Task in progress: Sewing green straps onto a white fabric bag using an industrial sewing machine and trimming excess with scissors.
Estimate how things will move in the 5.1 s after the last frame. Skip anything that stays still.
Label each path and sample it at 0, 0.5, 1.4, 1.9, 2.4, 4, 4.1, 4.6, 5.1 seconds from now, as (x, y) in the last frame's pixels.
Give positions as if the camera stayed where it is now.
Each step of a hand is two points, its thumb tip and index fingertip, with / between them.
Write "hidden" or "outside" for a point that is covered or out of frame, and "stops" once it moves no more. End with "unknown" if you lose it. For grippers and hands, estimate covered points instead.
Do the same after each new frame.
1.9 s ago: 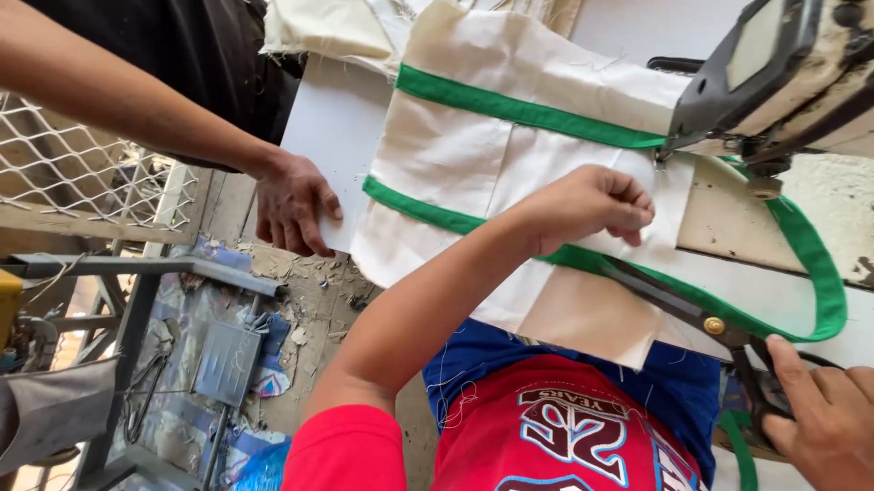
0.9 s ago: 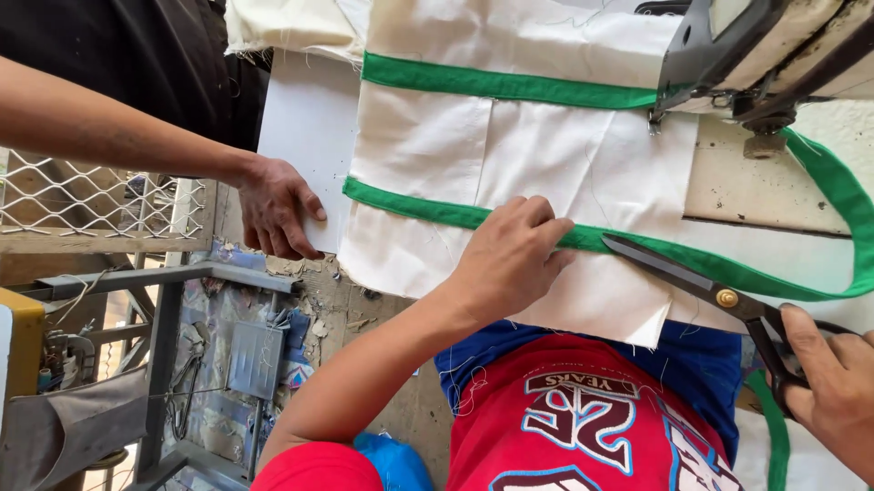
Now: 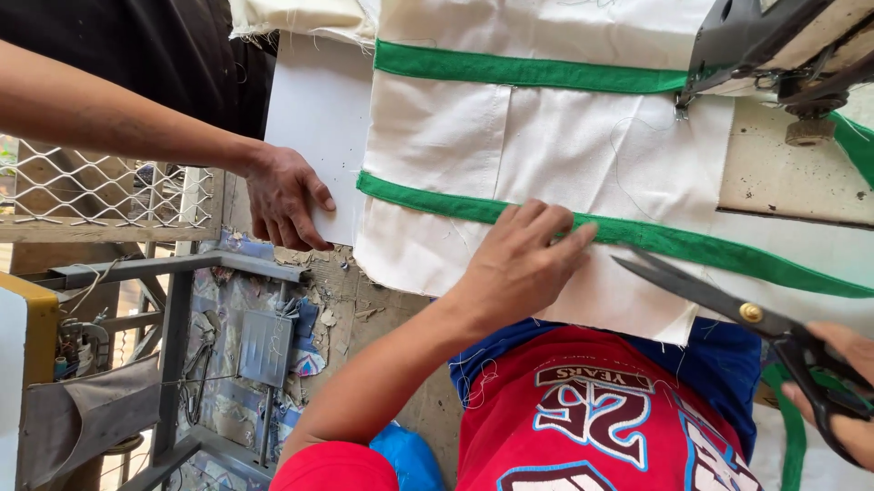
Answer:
black-handled scissors: (750, 314) (698, 336) (693, 343) (710, 342) (664, 308) (634, 203) (582, 168) (598, 190) (536, 121)
white bag panel with green strap: (539, 147) (542, 149) (543, 163) (543, 163) (508, 173) (565, 167) (564, 161) (554, 156) (551, 164)
left hand: (580, 247)/(588, 229) (567, 240)/(567, 251) (542, 235)/(543, 236) (518, 403)/(514, 393) (453, 248)/(444, 258) (395, 47)/(401, 62) (434, 78)/(425, 72) (394, 52)/(412, 76) (397, 67)/(413, 85)
right hand: (794, 393)/(810, 324) (768, 408)/(733, 368) (779, 416)/(722, 381) (801, 423)/(744, 381) (744, 379)/(705, 331) (638, 271)/(676, 218) (607, 244)/(649, 187) (618, 261)/(652, 206) (566, 194)/(610, 150)

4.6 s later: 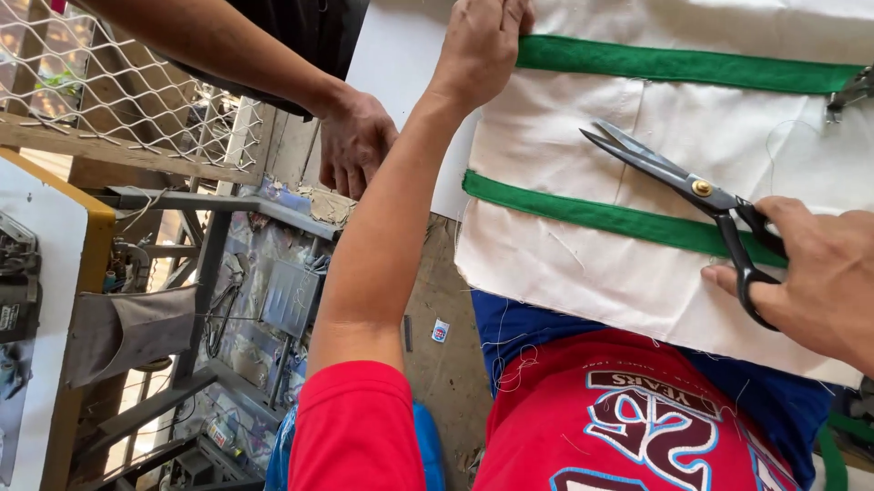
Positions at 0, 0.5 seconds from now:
black-handled scissors: (702, 188) (656, 100)
left hand: outside/(526, 29) (508, 17)/(520, 41)
right hand: (711, 269)/(763, 215) (670, 187)/(740, 144)

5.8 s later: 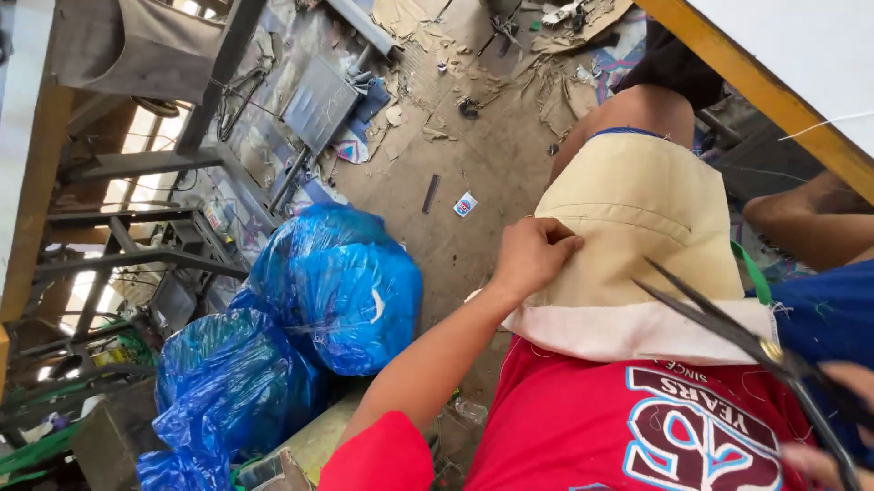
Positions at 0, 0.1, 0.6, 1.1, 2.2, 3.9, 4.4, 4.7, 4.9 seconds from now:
black-handled scissors: (772, 353) (739, 300) (676, 248) (693, 260) (723, 297) (722, 217) hidden hidden hidden
white bag panel with green strap: (639, 245) (631, 247) (618, 243) (600, 236) (581, 219) (597, 230) (618, 212) (672, 227) (726, 243)
left hand: (579, 241)/(575, 244) (574, 231)/(572, 241) (566, 226)/(564, 230) (502, 297)/(505, 297) (547, 318)/(546, 317) (655, 99)/(657, 108) (646, 359)/(620, 290) (663, 357)/(674, 318) (682, 338)/(696, 321)
right hand: (780, 455)/(803, 371) (755, 391)/(795, 309) (711, 311)/(742, 253) (720, 321)/(739, 274) (755, 380)/(771, 297) (713, 288)/(775, 250) outside unknown

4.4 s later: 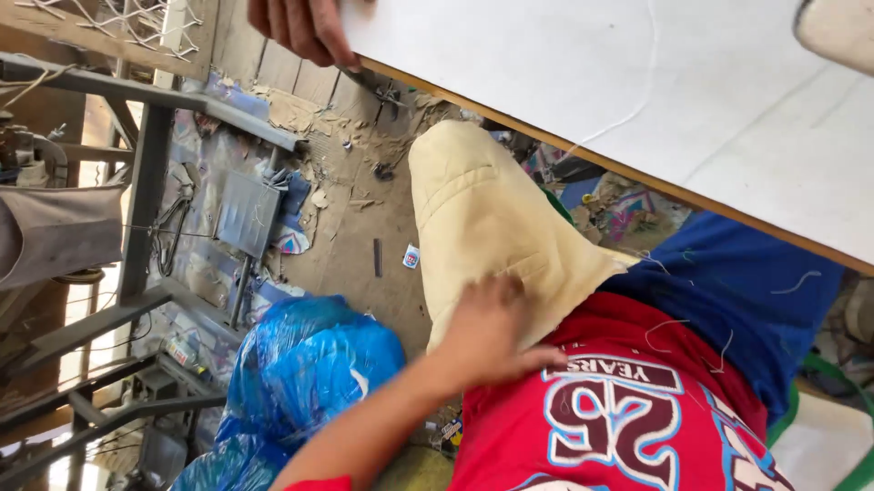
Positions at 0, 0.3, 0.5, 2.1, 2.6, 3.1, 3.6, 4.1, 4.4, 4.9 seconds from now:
white bag panel with green strap: (498, 239) (546, 236) (582, 240) outside outside outside (831, 487) outside outside outside
left hand: (563, 361)/(528, 304) (584, 351)/(578, 313) (578, 334)/(585, 315) outside outside (848, 465)/(835, 453) (781, 378)/(796, 367) (824, 373)/(824, 365) (846, 356)/(837, 337) outside

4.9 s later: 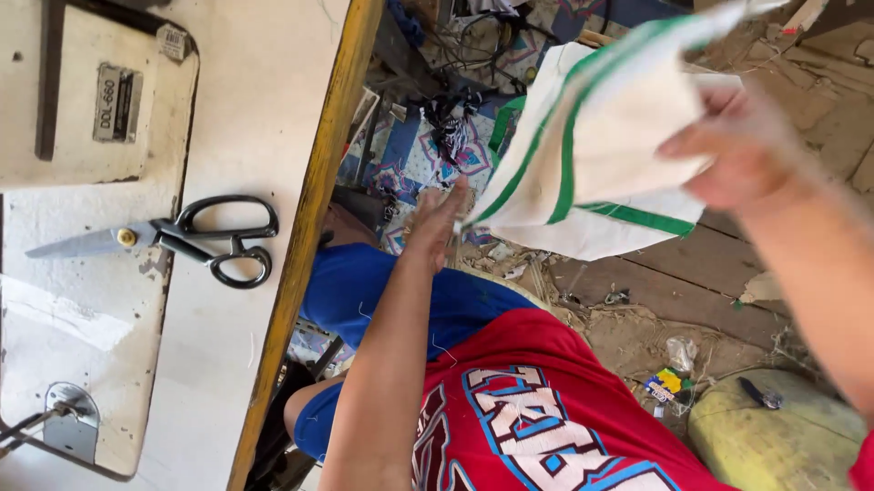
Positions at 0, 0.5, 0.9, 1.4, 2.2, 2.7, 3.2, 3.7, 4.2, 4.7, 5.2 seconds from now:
white bag panel with green strap: (601, 130) (612, 157) (616, 165) (611, 168) (611, 168) (611, 168) (611, 168) (618, 171) (618, 168) (566, 170) (478, 311)
left hand: (461, 180)/(447, 191) (612, 305)/(599, 316) (424, 281)/(414, 263) (361, 310)/(357, 292) (374, 320)/(366, 299) outside/(254, 478) (296, 356)/(288, 341) (289, 365)/(272, 359) (274, 359)/(257, 358) (364, 352)/(356, 354) (411, 360)/(432, 356)
right hand: (659, 158)/(657, 128) (772, 88)/(768, 73) (720, 139)/(728, 134) (693, 190)/(706, 197) (678, 163)/(676, 170) unknown

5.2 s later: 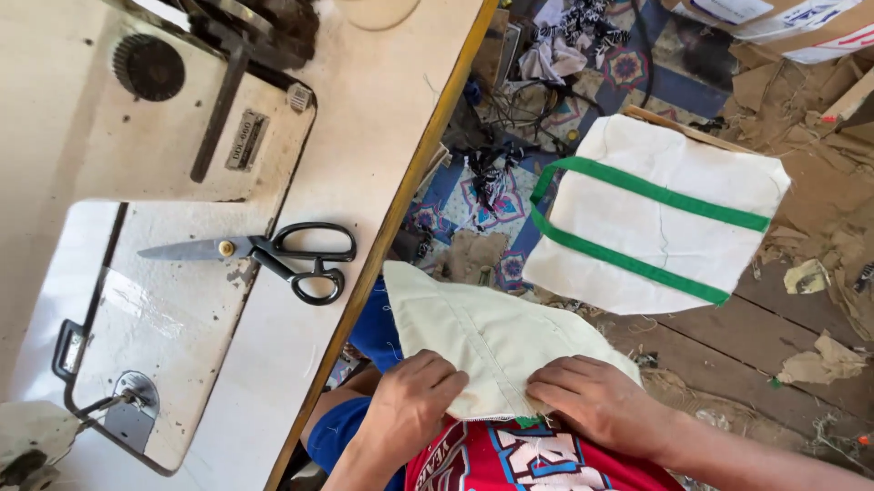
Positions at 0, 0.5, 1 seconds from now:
white bag panel with green strap: (655, 218) (655, 218) (618, 213)
left hand: (439, 383)/(459, 382) (422, 378)/(462, 370) (439, 370)/(480, 359)
right hand: (541, 407)/(529, 391) (720, 253)/(766, 254) (658, 245)/(654, 242)

